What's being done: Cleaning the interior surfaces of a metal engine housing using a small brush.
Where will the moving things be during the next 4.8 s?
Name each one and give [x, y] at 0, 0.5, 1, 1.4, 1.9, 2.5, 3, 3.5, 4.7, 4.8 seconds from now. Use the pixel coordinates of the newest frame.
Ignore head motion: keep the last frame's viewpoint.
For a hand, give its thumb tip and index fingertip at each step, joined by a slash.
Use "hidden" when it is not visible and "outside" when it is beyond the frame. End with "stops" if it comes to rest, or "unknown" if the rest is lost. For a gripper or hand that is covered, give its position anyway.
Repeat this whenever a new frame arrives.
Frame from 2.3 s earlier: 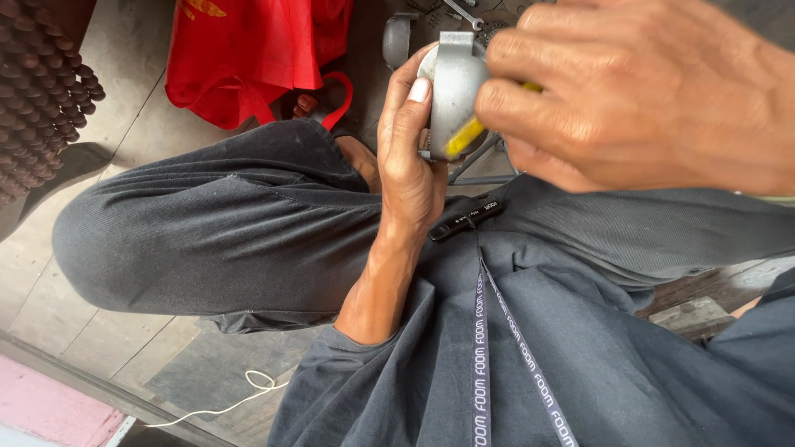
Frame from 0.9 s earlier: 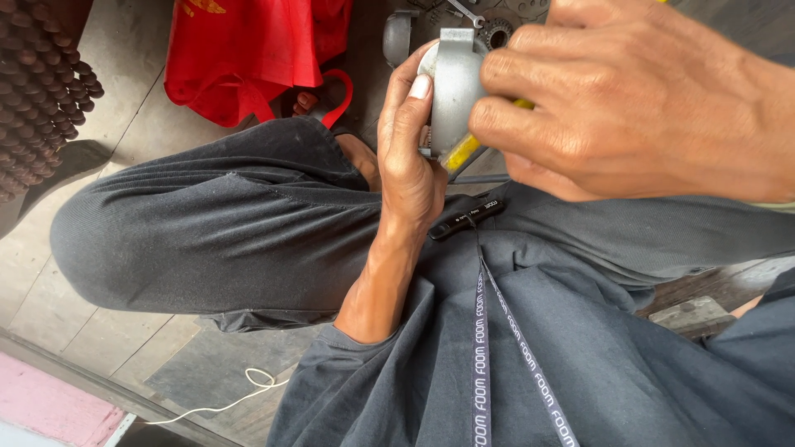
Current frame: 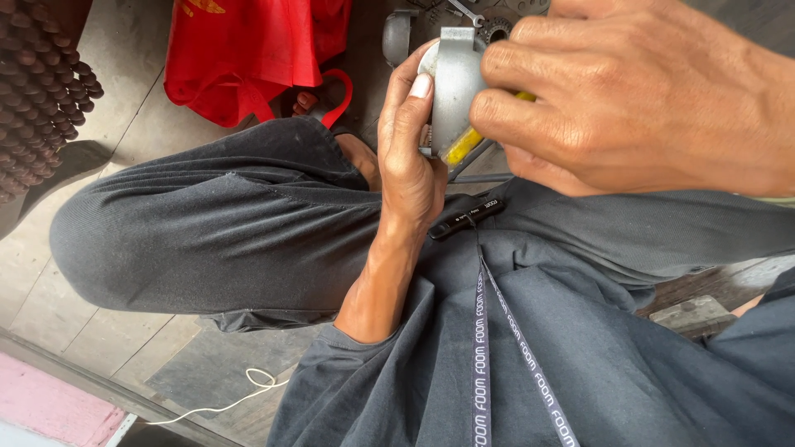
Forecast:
left hand: [424, 82]/[442, 48] [426, 84]/[441, 48] [424, 82]/[446, 49] [424, 82]/[442, 47] [424, 83]/[445, 48] [428, 84]/[445, 48] [427, 82]/[445, 48] [429, 84]/[437, 44] [409, 76]/[415, 34] [406, 75]/[407, 36]
right hand: [499, 128]/[536, 114] [499, 139]/[530, 120] [498, 140]/[528, 117] [502, 130]/[534, 112] [499, 131]/[535, 115] [497, 139]/[528, 122] [500, 139]/[526, 117] [501, 115]/[539, 102] [494, 122]/[541, 115] [495, 111]/[538, 107]

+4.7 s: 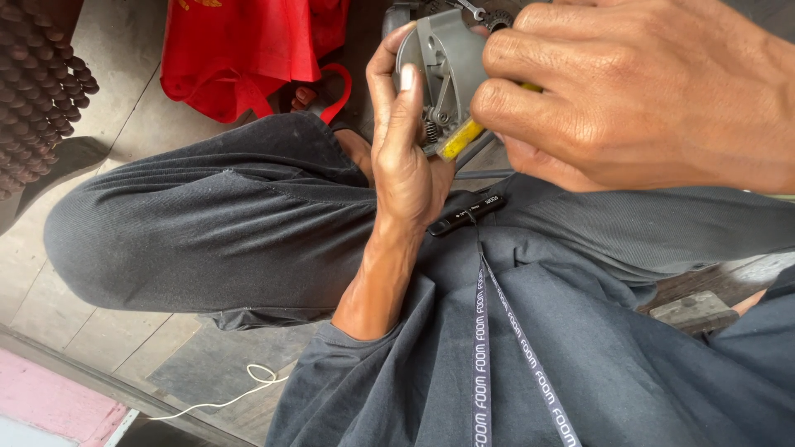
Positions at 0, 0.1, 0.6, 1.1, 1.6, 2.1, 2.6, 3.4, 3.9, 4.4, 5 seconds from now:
left hand: [408, 70]/[414, 26] [405, 69]/[406, 29] [386, 69]/[402, 28] [380, 71]/[391, 28] [381, 73]/[394, 36] stops
right hand: [495, 117]/[543, 109] [496, 106]/[541, 102] [497, 124]/[534, 104] [507, 90]/[554, 91] [500, 118]/[536, 102] [502, 140]/[526, 114] [506, 139]/[522, 111] [507, 136]/[520, 111] [505, 141]/[521, 113] [505, 118]/[529, 106] [503, 113]/[541, 103]

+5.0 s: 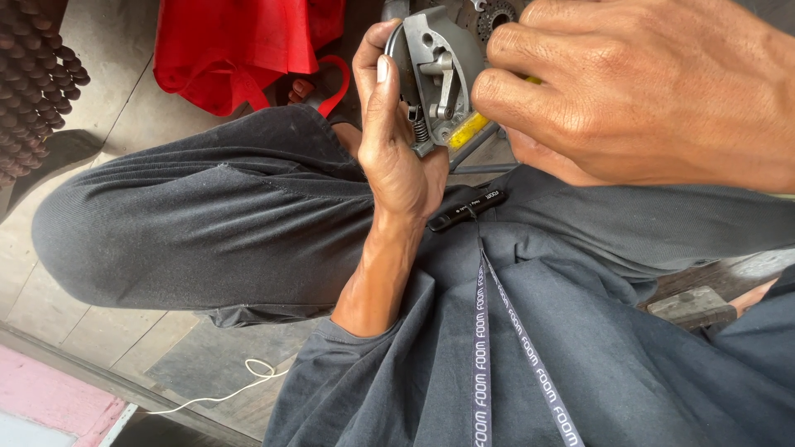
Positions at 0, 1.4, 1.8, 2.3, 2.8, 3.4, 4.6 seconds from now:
small yellow brush: [477, 124] [476, 130] [478, 121] [478, 121] [478, 115] [480, 112] [477, 101]
right hand: [504, 108]/[544, 98] [511, 123]/[531, 102] [505, 102]/[546, 95] [506, 105]/[547, 95] [504, 101]/[549, 84] [511, 97]/[545, 84] [511, 85]/[550, 70]

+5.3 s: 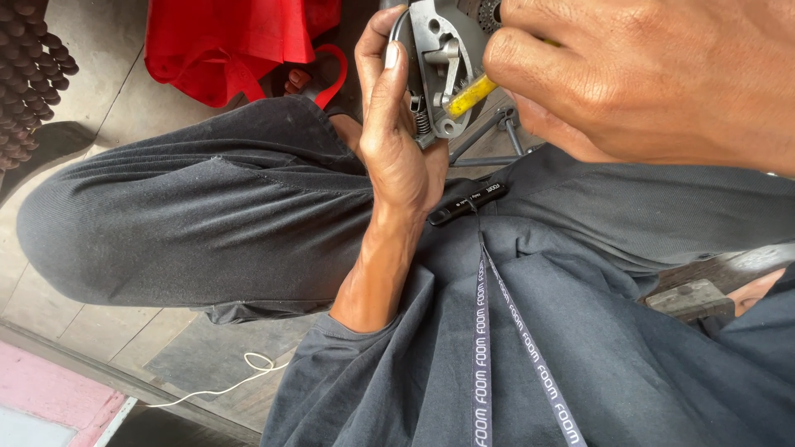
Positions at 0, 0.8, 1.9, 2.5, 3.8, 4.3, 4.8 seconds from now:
small yellow brush: [479, 89] [480, 80] [483, 100] [479, 70] [486, 97] [486, 85] [486, 73]
right hand: [515, 78]/[558, 63] [511, 62]/[570, 54] [512, 81]/[553, 71] [515, 57]/[567, 38] [518, 83]/[557, 64] unknown

